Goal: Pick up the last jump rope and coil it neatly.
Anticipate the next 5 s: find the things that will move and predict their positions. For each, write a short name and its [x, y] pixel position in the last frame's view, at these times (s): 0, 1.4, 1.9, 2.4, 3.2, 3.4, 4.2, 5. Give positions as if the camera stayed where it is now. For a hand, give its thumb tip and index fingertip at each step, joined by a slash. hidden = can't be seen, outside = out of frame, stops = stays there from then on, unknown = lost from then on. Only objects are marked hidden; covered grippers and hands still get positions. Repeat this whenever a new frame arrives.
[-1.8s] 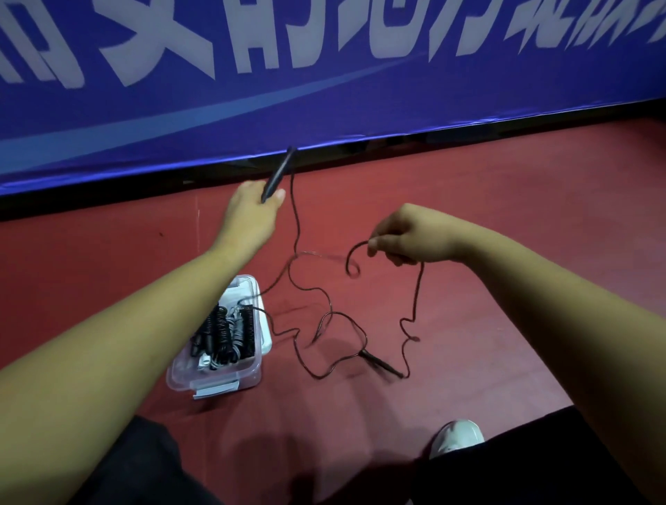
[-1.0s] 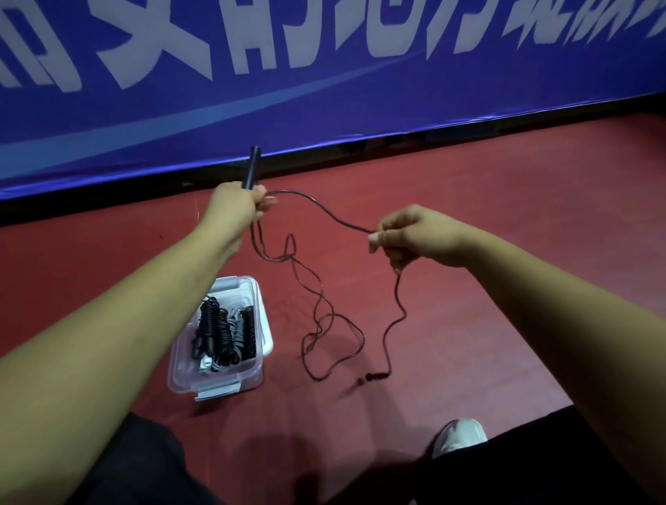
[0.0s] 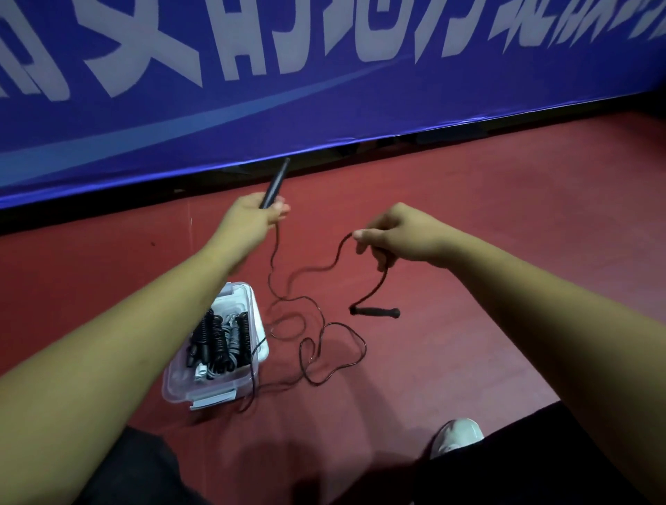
black jump rope: [307, 269] [348, 252] [358, 252] [364, 239] [324, 217] [322, 224] [290, 244] [290, 241]
left hand: [279, 206]/[286, 205] [345, 234]/[357, 239] [362, 271]/[376, 265] [373, 246]/[376, 261] [262, 180]/[261, 182] [261, 183]/[268, 180] [268, 160]/[285, 156] [271, 164]/[263, 181]
right hand: [355, 232]/[362, 253] [376, 186]/[383, 206] [360, 177]/[371, 215] [371, 159]/[379, 200] [340, 213]/[326, 225] [328, 216]/[311, 240] [303, 254]/[306, 264] [301, 250]/[300, 266]

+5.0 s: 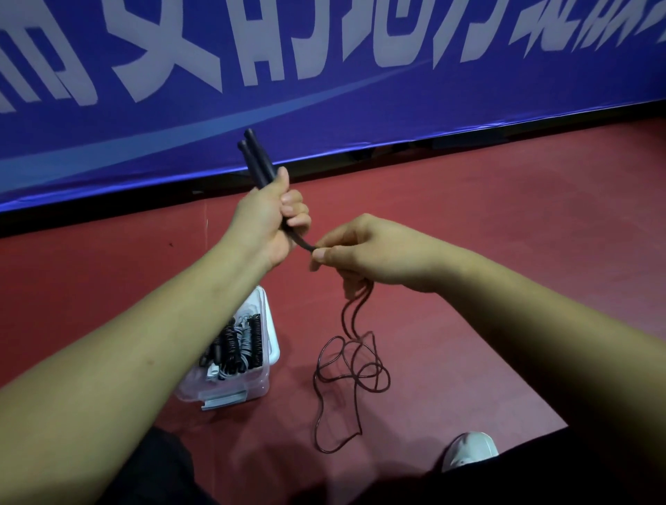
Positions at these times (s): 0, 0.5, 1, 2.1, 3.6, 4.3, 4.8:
black jump rope: [307, 246] [328, 215] [341, 225] [389, 260] [380, 294] [334, 198] [324, 218]
left hand: [290, 169]/[281, 186] [300, 206]/[290, 209] [337, 235]/[331, 234] [380, 299]/[358, 297] [365, 315]/[339, 305] [329, 199]/[331, 190] [325, 219]/[324, 220]
right hand: [317, 256]/[317, 272] [360, 202]/[364, 219] [401, 178]/[405, 193] [397, 228]/[399, 228] [380, 217]/[385, 225] [373, 210]/[361, 219] [380, 204]/[389, 227]

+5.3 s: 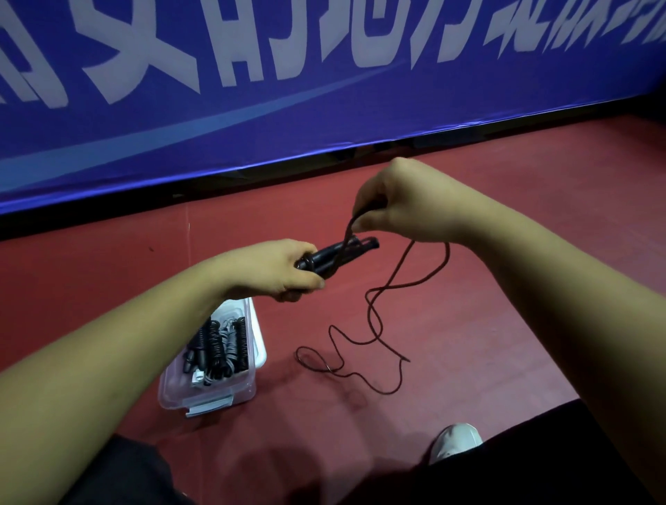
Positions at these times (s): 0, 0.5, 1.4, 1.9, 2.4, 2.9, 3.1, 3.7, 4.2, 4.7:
black jump rope: [335, 258] [349, 296] [291, 204] [308, 223] [344, 273] [330, 216] [322, 210] [304, 222] [309, 238] [346, 292]
left hand: [323, 286]/[316, 279] [341, 309]/[325, 298] [293, 192]/[285, 207] [314, 239]/[307, 237] [354, 292]/[316, 286] [340, 239]/[335, 240] [329, 217]/[334, 203] [308, 218]/[313, 224] [316, 258]/[304, 240] [346, 307]/[329, 292]
right hand: [353, 223]/[353, 225] [352, 241]/[357, 231] [347, 234]/[354, 238] [343, 232]/[360, 248] [348, 240]/[343, 234] [357, 220]/[367, 233] [350, 211]/[359, 233] [357, 223]/[364, 239] [344, 225]/[349, 227] [352, 239]/[355, 217]

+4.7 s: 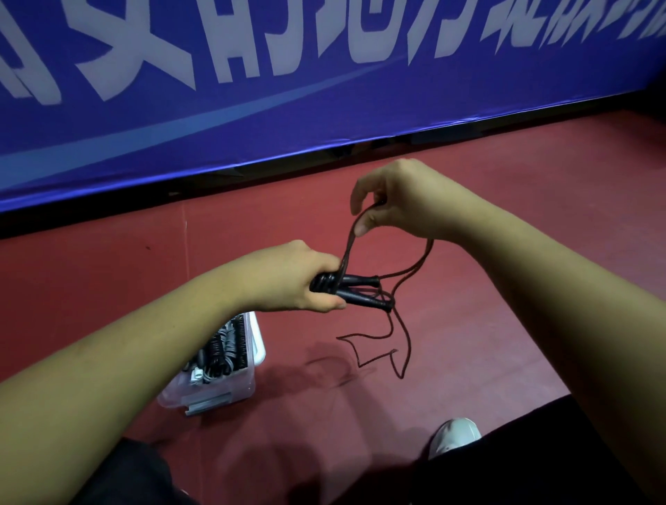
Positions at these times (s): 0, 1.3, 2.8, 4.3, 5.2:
black jump rope: [346, 288] [295, 215] [294, 208] [315, 264] [272, 235]
left hand: [345, 303]/[328, 288] [311, 228]/[293, 217] [311, 204]/[306, 200] [328, 281]/[320, 269] [288, 211]/[293, 222]
right hand: [351, 235]/[353, 213] [336, 214]/[355, 235] [334, 226]/[336, 247] [325, 220]/[335, 223] [343, 232]/[355, 244]

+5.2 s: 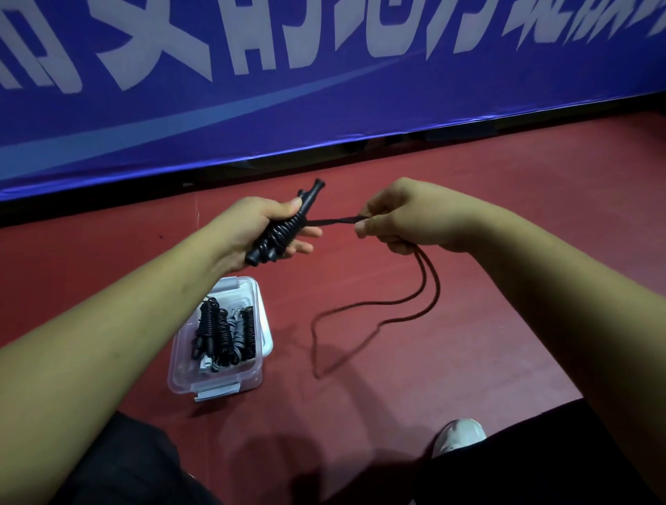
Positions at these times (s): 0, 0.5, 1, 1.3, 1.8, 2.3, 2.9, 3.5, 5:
black jump rope: [286, 227] [327, 250] [326, 265] [309, 238] [303, 233] [327, 244] [341, 258] [297, 237] [305, 234]
left hand: [303, 204]/[307, 216] [342, 264]/[328, 262] [358, 239]/[365, 266] [327, 201]/[350, 229] [326, 199]/[334, 217] [345, 262]/[331, 249] [365, 274]/[342, 272] [319, 200]/[327, 219] [321, 185]/[345, 196]
right hand: [358, 227]/[369, 239] [352, 221]/[360, 221] [362, 209]/[377, 216] [367, 225]/[375, 245] [372, 213]/[382, 233] [355, 227]/[367, 240] [343, 222]/[359, 228] [359, 228]/[366, 242] [355, 218]/[364, 225]

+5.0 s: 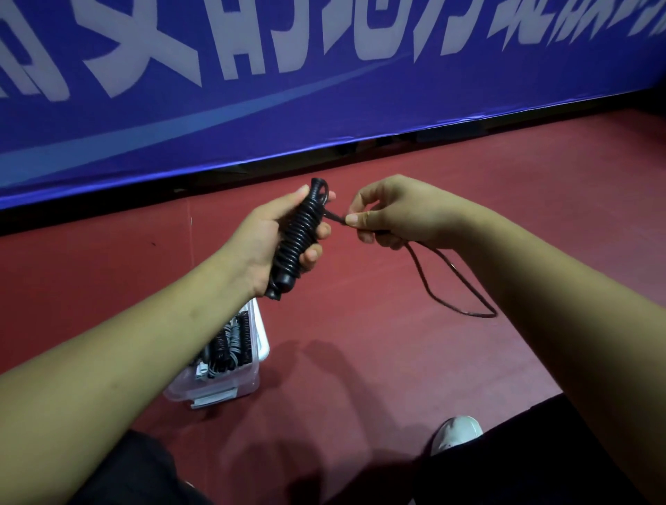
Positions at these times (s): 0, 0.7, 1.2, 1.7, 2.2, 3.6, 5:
black jump rope: [298, 237] [320, 229] [335, 264] [295, 242] [291, 249] [290, 239] [283, 235]
left hand: [312, 189]/[336, 199] [338, 242]/[321, 228] [363, 277]/[321, 274] [312, 185]/[332, 207] [318, 198]/[325, 223] [297, 170]/[324, 199] [317, 238]/[317, 212]
right hand: [347, 220]/[355, 227] [356, 238]/[360, 240] [341, 237]/[353, 227] [348, 233]/[341, 243] [345, 234]/[349, 241] [339, 214]/[333, 222] [334, 232]/[357, 246]

